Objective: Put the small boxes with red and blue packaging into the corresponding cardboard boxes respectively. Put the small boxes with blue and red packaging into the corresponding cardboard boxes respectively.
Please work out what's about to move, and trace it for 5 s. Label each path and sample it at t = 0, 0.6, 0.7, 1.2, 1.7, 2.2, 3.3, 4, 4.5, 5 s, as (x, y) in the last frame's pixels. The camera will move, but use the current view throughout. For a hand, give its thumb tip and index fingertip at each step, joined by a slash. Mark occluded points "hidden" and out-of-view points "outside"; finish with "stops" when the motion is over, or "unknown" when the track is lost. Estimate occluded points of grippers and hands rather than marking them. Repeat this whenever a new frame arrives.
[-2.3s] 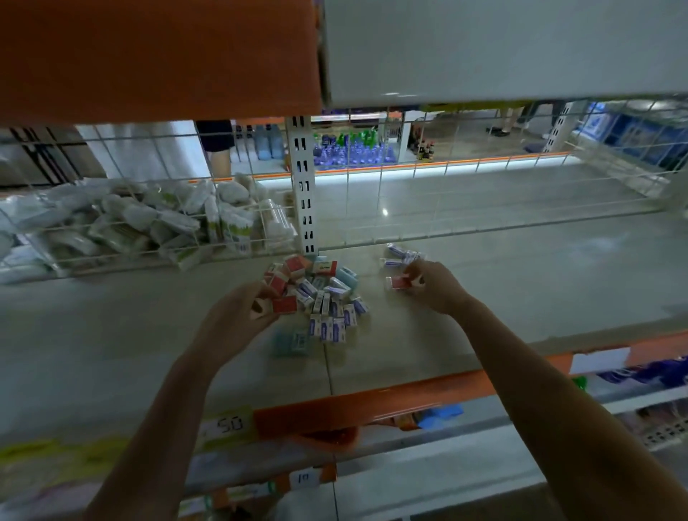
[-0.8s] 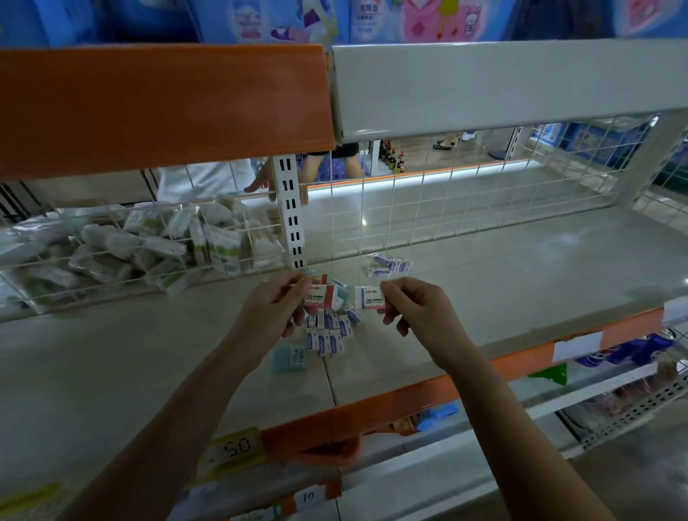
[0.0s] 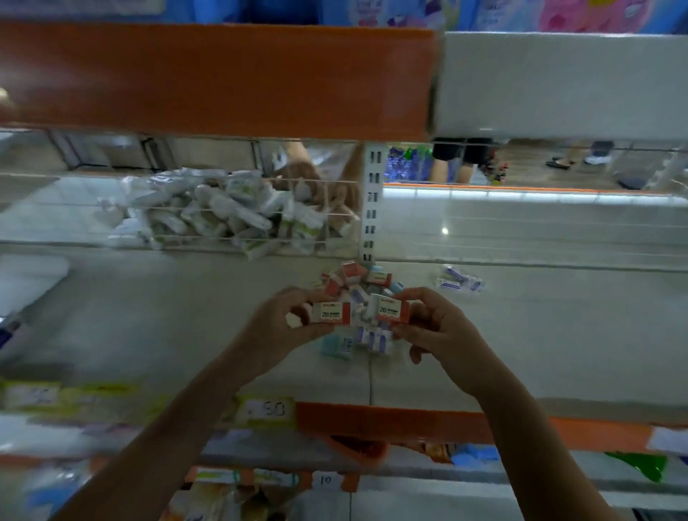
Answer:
small red and white box: (332, 313) outside outside outside outside outside hidden hidden hidden hidden
small red and white box: (390, 309) (4, 354) outside outside outside outside outside outside hidden hidden
left hand: (332, 324)/(335, 298) outside outside outside outside outside outside outside (175, 377)/(203, 358) (319, 341)/(343, 321)
right hand: (391, 330)/(390, 306) (52, 364)/(31, 341) outside outside outside outside outside outside (224, 438)/(253, 403) (405, 366)/(416, 346)

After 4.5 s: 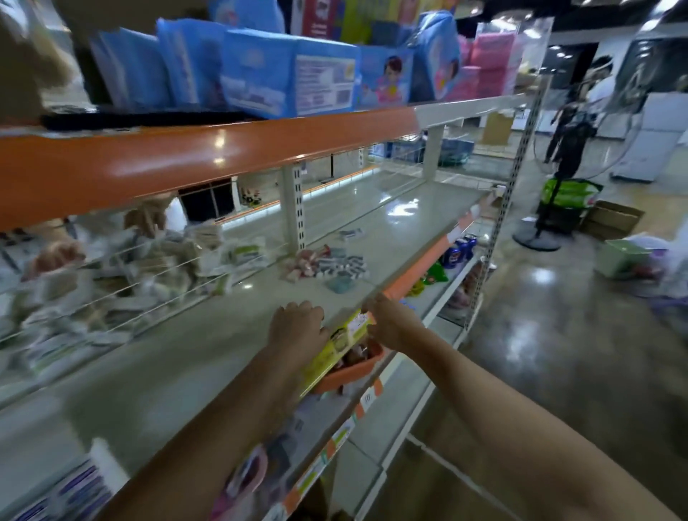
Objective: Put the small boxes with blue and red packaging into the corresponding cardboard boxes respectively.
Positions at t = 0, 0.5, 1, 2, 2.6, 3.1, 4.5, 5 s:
small light blue box: (335, 285) (335, 285) (339, 291) (390, 242) (393, 235) (397, 249) outside outside
small blue and white box: hidden hidden (355, 259) (394, 246) (403, 241) (407, 244) (141, 499) (82, 498)
left hand: (324, 322)/(319, 313) (335, 289)/(334, 274) (349, 290)/(333, 280) (396, 251)/(385, 235) (391, 246)/(390, 233) (388, 251)/(389, 244) outside outside
right hand: (372, 322)/(363, 306) (381, 265)/(375, 257) (357, 254)/(359, 254) (396, 251)/(392, 241) (405, 247)/(402, 235) (410, 249)/(406, 239) (155, 487)/(131, 487) (82, 479)/(78, 481)

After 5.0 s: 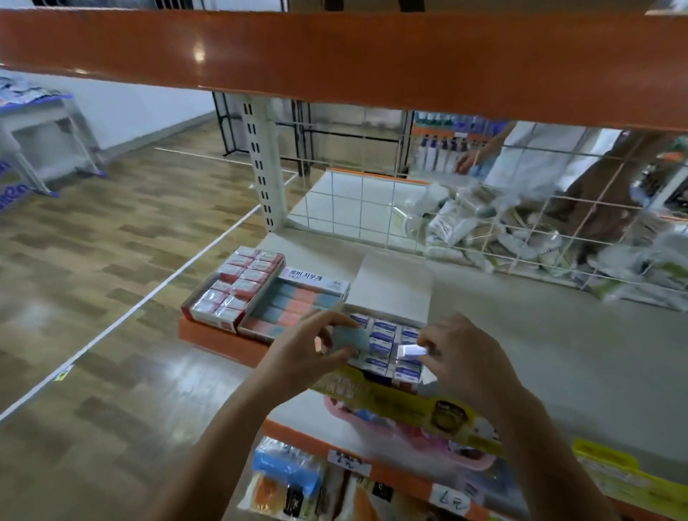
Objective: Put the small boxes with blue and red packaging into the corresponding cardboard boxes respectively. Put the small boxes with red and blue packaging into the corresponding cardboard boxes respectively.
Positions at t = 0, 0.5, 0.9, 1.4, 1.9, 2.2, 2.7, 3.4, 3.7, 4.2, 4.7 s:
small light blue box: (349, 339) (307, 304) (320, 293) (323, 293) (327, 301) stops
small blue and white box: (412, 351) (409, 353) (365, 336) hidden hidden hidden hidden hidden hidden hidden hidden
left hand: (351, 351)/(356, 326) (309, 319)/(316, 294) (321, 296)/(331, 281) (337, 287)/(344, 279) (591, 430)/(595, 394) outside outside outside outside outside outside
right hand: (420, 342)/(416, 338) (406, 347)/(405, 339) (347, 323)/(356, 322) (336, 310)/(351, 310) (615, 441)/(629, 414) outside outside outside outside outside outside

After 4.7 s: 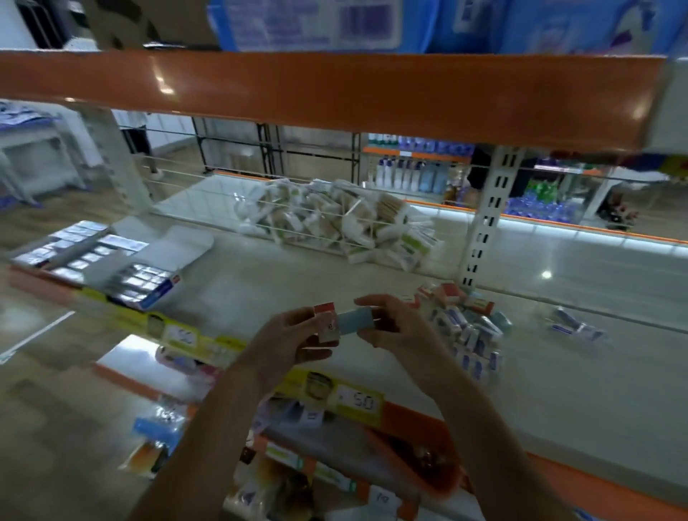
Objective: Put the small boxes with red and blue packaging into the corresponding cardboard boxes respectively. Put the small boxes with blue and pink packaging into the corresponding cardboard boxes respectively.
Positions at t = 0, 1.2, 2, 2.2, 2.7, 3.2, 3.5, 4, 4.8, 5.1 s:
small red and white box: (327, 322) outside (22, 228) (30, 231) (20, 234) (44, 238) (42, 236) stops
small light blue box: (356, 320) (58, 273) (100, 243) (113, 249) (121, 254) (110, 251) stops
left hand: (331, 313)/(337, 313) (14, 291)/(15, 268) (38, 243)/(35, 225) (41, 243)/(51, 227) (29, 246)/(31, 232) (49, 245)/(56, 236) (54, 225)/(73, 219) (127, 263)/(150, 258) (344, 354)/(365, 343) (426, 327)/(444, 314)
right hand: (359, 334)/(354, 305) (60, 278)/(43, 257) (86, 245)/(91, 228) (101, 248)/(105, 236) (108, 247)/(117, 238) (95, 241)/(100, 237) (92, 239)/(103, 231) (153, 273)/(177, 262) (368, 400)/(398, 384) (465, 385)/(489, 372)

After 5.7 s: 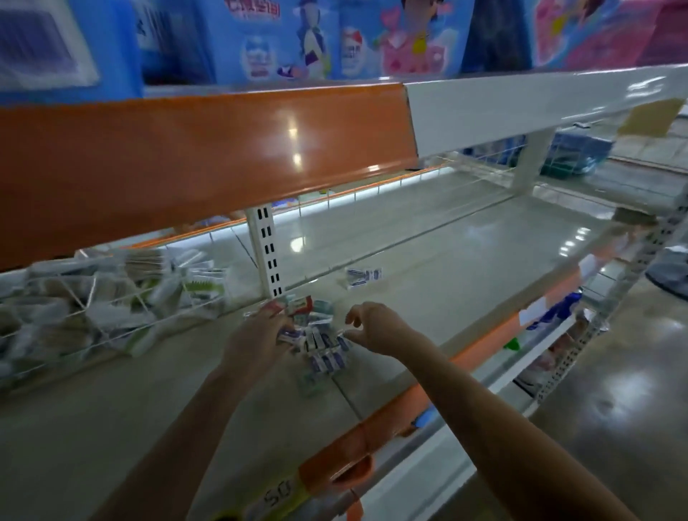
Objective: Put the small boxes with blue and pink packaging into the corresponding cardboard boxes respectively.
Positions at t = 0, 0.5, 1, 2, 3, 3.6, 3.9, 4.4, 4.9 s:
small blue and white box: (288, 336) (290, 342) (263, 364) hidden hidden hidden outside hidden hidden
small blue and white box: (343, 342) (354, 331) (311, 346) hidden outside outside hidden hidden hidden
left hand: (293, 342)/(292, 325) (298, 344)/(288, 320) (270, 366)/(258, 360) unknown
right hand: (344, 331)/(348, 319) (352, 329)/(349, 316) (313, 354)/(298, 340) unknown

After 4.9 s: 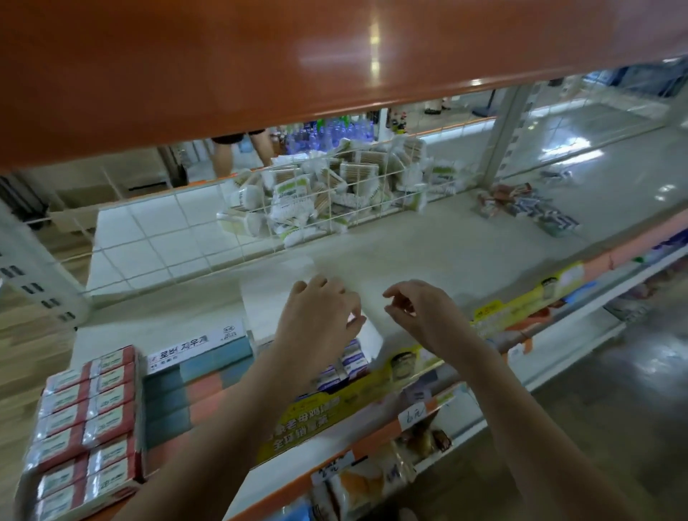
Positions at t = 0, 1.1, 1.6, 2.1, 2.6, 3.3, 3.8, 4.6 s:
small light blue box: (559, 228) (559, 228) (542, 230) (554, 222) (572, 192) (568, 199) (575, 212) (528, 360)
small blue and white box: hidden (560, 221) (560, 221) (559, 219) (592, 195) (598, 194) (594, 211) (507, 329)
left hand: (368, 305)/(362, 302) (561, 229)/(553, 216) (561, 231)/(538, 216) (571, 221)/(545, 211) (567, 189)/(572, 192) (579, 200)/(570, 199) (581, 215)/(574, 212) (531, 364)/(530, 341)
right hand: (385, 304)/(382, 291) (600, 228)/(594, 219) (572, 218)/(567, 211) (568, 212)/(560, 208) (603, 193)/(591, 189) (609, 193)/(599, 187) (607, 209)/(591, 201) (528, 327)/(506, 320)

